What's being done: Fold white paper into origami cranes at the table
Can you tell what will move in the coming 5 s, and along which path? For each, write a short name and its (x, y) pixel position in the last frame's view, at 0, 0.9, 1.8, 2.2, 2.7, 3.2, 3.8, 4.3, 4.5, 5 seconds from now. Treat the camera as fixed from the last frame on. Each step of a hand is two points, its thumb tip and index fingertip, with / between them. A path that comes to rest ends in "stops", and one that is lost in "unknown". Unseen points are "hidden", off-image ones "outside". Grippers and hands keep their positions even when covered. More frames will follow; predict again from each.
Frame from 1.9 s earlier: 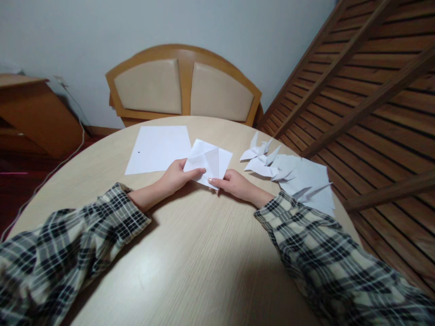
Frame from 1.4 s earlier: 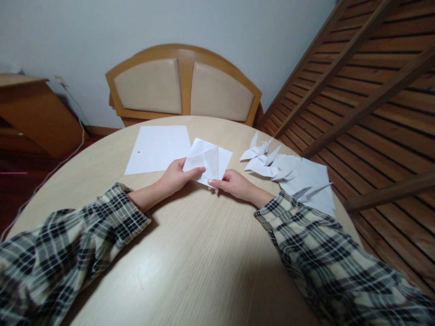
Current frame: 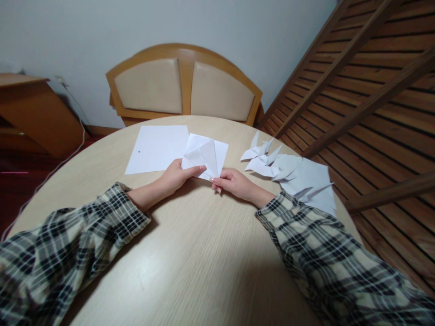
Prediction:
left hand: (205, 168)/(205, 167) (204, 168)/(204, 166) (207, 171)/(204, 177) (209, 180)/(207, 182) (210, 180)/(208, 185) (210, 180)/(208, 185) (210, 179)/(206, 186) stops
right hand: (209, 181)/(213, 189) (212, 174)/(210, 186) (210, 180)/(210, 185) (210, 184)/(209, 188) (210, 186)/(211, 191) (208, 185)/(207, 190) (208, 186)/(207, 189) (208, 187)/(205, 190) stops

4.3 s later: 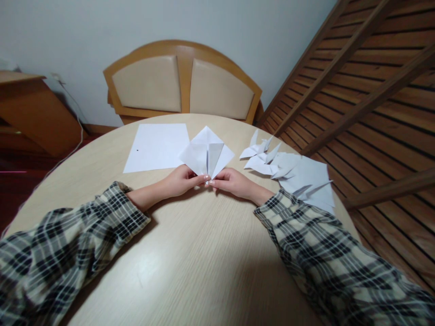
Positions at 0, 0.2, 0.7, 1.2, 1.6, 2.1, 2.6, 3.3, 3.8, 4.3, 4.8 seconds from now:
partly folded white origami paper: (207, 152) (207, 152) (206, 153) (205, 153) (207, 156) (207, 158) (208, 159) (208, 160) (208, 161) (209, 163) (211, 166)
left hand: (209, 178)/(205, 185) (210, 178)/(205, 185) (210, 178)/(203, 184) (209, 179)/(205, 181) (210, 182)/(207, 181) (209, 180)/(208, 180) (210, 182)/(209, 178) (210, 181)/(211, 180) (209, 178)/(208, 176) (208, 177)/(208, 181) (209, 176)/(205, 180)

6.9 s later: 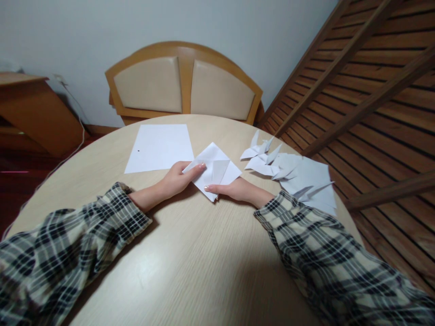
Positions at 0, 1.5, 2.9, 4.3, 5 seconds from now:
left hand: (205, 167)/(196, 179) (211, 178)/(209, 175) (196, 155)/(189, 171) (201, 160)/(197, 174) (207, 169)/(202, 179)

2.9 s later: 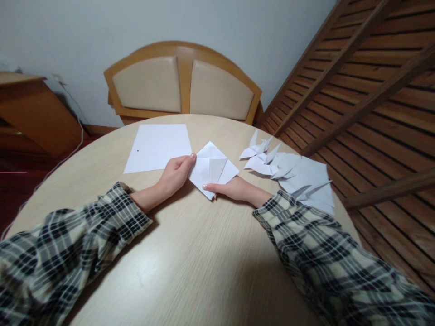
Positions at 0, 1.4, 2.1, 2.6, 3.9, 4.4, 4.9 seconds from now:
partly folded white origami paper: (212, 168) (212, 168) (214, 165) (209, 162) (207, 171) (205, 173) (203, 176)
left hand: (195, 155)/(189, 171) (200, 160)/(196, 173) (207, 169)/(201, 178) (205, 166)/(201, 173) (209, 172)/(209, 166) stops
right hand: (203, 188)/(202, 184) (203, 188)/(202, 184) (204, 181)/(203, 178) (211, 167)/(215, 179) (215, 165)/(214, 169) (215, 166)/(212, 166) (217, 169)/(210, 161)

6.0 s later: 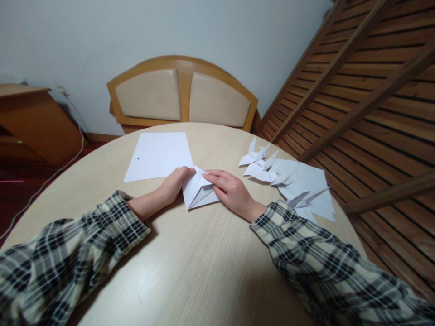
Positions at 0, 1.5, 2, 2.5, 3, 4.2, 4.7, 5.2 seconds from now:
partly folded white origami paper: (199, 188) (202, 187) (203, 185) (203, 181) (206, 181) (209, 193) (208, 196) (208, 192)
left hand: (196, 170)/(195, 177) (204, 170)/(199, 180) (207, 175)/(203, 177) (207, 177)/(205, 174) (208, 179)/(205, 182) (211, 191)/(208, 191) (211, 195)/(207, 196) (211, 191)/(208, 190)
right hand: (214, 184)/(199, 176) (210, 176)/(219, 189) (213, 172)/(221, 186) (217, 169)/(221, 184) (216, 170)/(218, 183) (210, 177)/(217, 189) (212, 174)/(217, 186) (211, 174)/(210, 186)

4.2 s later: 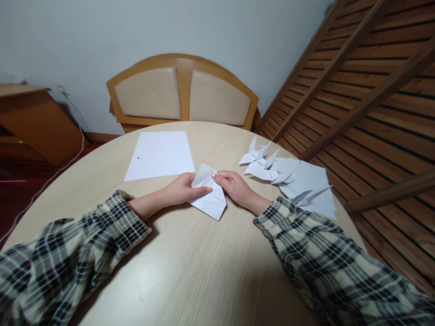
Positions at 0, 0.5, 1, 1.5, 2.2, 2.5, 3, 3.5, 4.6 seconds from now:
partly folded white origami paper: (209, 192) (209, 196) (209, 191) (208, 188) (207, 184) (206, 182) (204, 177) (203, 175) (206, 175)
left hand: (211, 190)/(209, 190) (212, 194)/(208, 195) (212, 190)/(208, 190) (211, 187)/(209, 186) (210, 182)/(206, 183) (209, 179)/(205, 181) (207, 175)/(204, 177) (204, 172)/(202, 174) (203, 170)/(202, 177)
right hand: (211, 176)/(218, 188) (212, 173)/(217, 185) (211, 173)/(210, 185) (211, 173)/(210, 185) (210, 175)/(214, 186) (212, 173)/(214, 185) (215, 169)/(218, 184) (215, 168)/(218, 183) (216, 171)/(213, 169)

